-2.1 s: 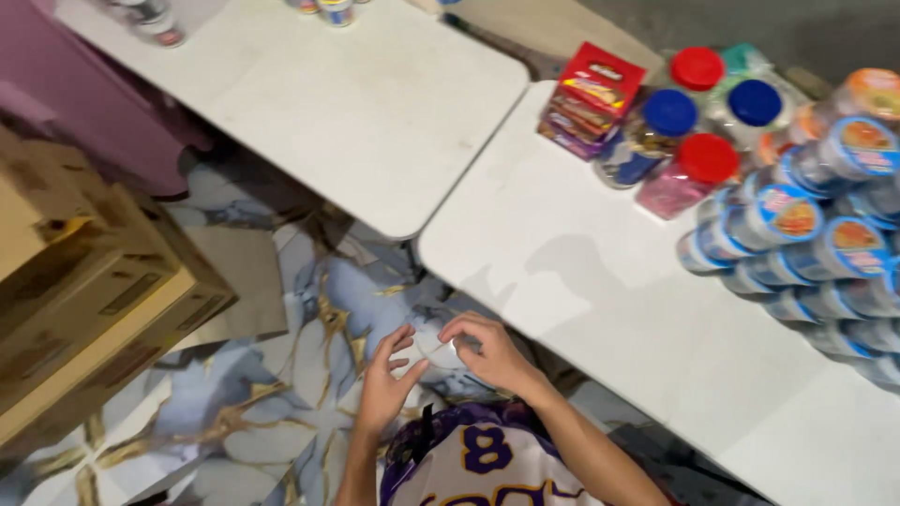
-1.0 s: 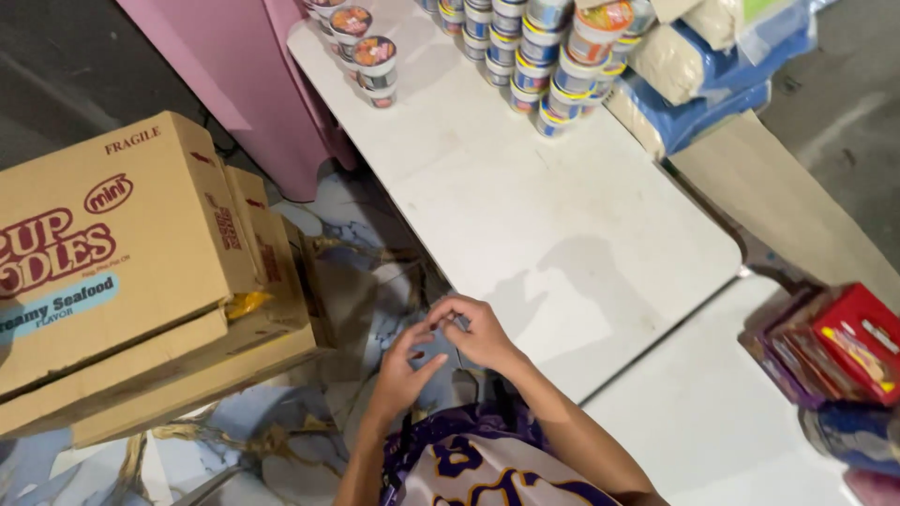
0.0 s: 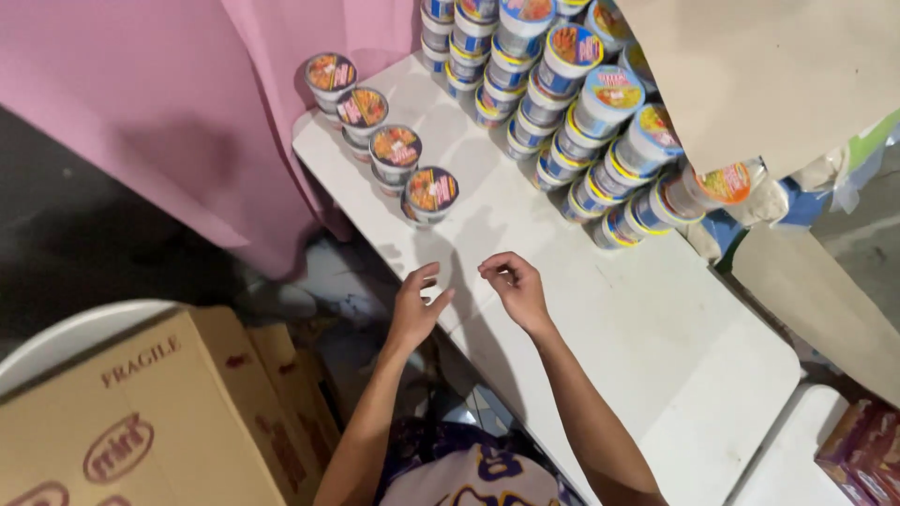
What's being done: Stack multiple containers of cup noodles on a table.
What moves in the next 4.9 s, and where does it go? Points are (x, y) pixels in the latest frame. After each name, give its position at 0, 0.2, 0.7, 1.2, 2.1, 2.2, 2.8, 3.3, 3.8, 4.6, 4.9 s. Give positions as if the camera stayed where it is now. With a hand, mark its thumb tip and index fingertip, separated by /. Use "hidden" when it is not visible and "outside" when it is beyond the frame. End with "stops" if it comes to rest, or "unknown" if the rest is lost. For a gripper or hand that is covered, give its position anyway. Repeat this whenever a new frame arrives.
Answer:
dark-lidded noodle cup: (430, 193) (430, 193) (454, 203) (503, 251) outside outside outside outside outside outside outside
dark-lidded noodle cup: (419, 215) (419, 215) (429, 220) (436, 239) (608, 431) (630, 474) outside outside outside outside outside
left hand: (452, 292)/(435, 265) (440, 267)/(409, 230) (454, 240)/(412, 197) (443, 271)/(418, 221) (586, 461)/(605, 397) (608, 504)/(631, 438) outside outside outside outside outside
right hand: (489, 273)/(485, 266) (467, 249)/(484, 214) (440, 232)/(484, 188) (486, 283)/(529, 245) outside outside outside outside outside outside outside

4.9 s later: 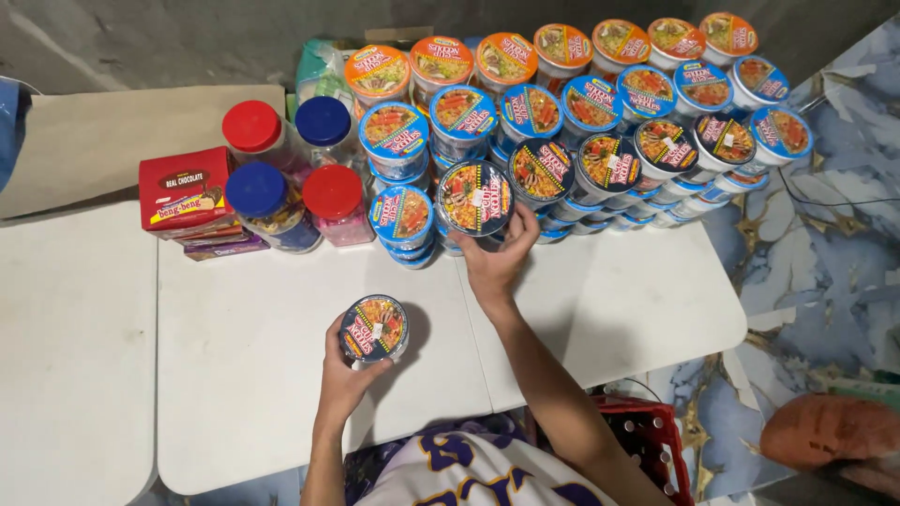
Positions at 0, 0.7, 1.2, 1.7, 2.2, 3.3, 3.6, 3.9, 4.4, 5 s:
dark-lidded noodle cup: (474, 201) (482, 181) (458, 189) stops
dark-lidded noodle cup: (374, 330) (372, 325) (370, 301) (403, 231) (399, 225) (394, 214) (393, 216) (393, 214) (396, 197) (396, 197)
left hand: (393, 362)/(351, 314) (392, 357)/(352, 305) (394, 340)/(341, 282) (417, 278)/(364, 226) (418, 267)/(358, 217) (409, 252)/(367, 212) (401, 254)/(379, 220) (407, 257)/(347, 206) (368, 316)/(326, 285) (259, 441)/(235, 424)
right hand: (451, 232)/(517, 204) (459, 207)/(513, 190) (438, 285)/(446, 273) (423, 284)/(442, 242) (424, 279)/(440, 233) (428, 291)/(435, 244) (426, 290)/(432, 243) (427, 292)/(439, 246) (424, 318)/(423, 280) (300, 392)/(287, 373)

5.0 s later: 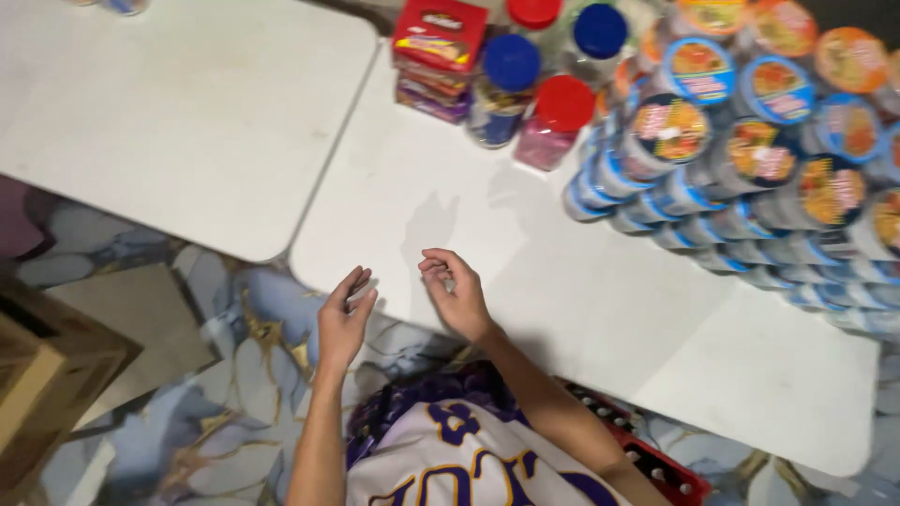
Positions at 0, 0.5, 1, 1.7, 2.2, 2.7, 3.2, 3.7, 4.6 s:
left hand: (373, 292)/(359, 266) (179, 351)/(172, 327) (49, 323)/(38, 302) outside outside outside outside outside (75, 223)/(58, 167)
right hand: (427, 274)/(425, 252) (202, 291)/(203, 277) (60, 270)/(64, 261) outside outside outside outside outside (74, 222)/(145, 176)

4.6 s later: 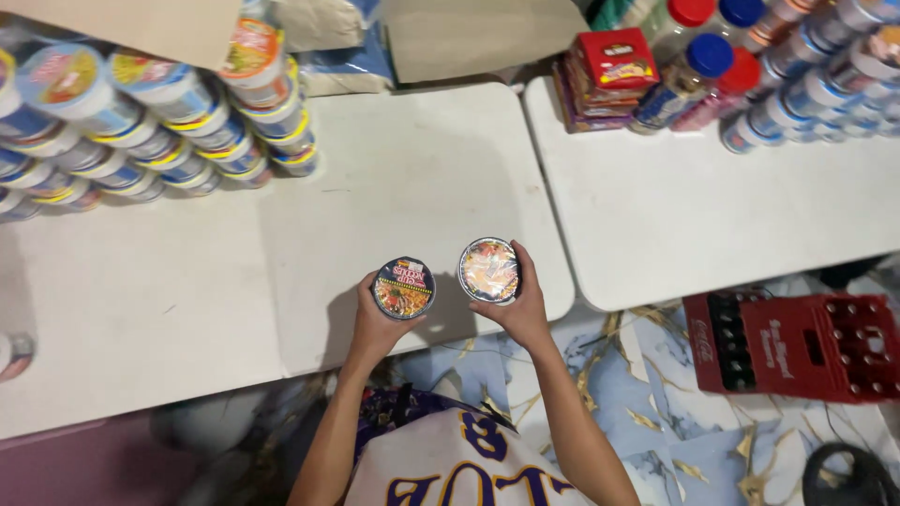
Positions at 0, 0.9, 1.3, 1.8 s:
dark-lidded noodle cup: (489, 271) (581, 259) (626, 263) (831, 332)
dark-lidded noodle cup: (404, 288) (498, 225) (553, 225) (786, 292)
left hand: (423, 316)/(378, 273) (487, 283)/(466, 222) (513, 283)/(498, 221) (661, 326)/(642, 264)
right hand: (470, 307)/(514, 242) (538, 292)/(604, 260) (567, 293)/(633, 267) (717, 347)/(780, 323)

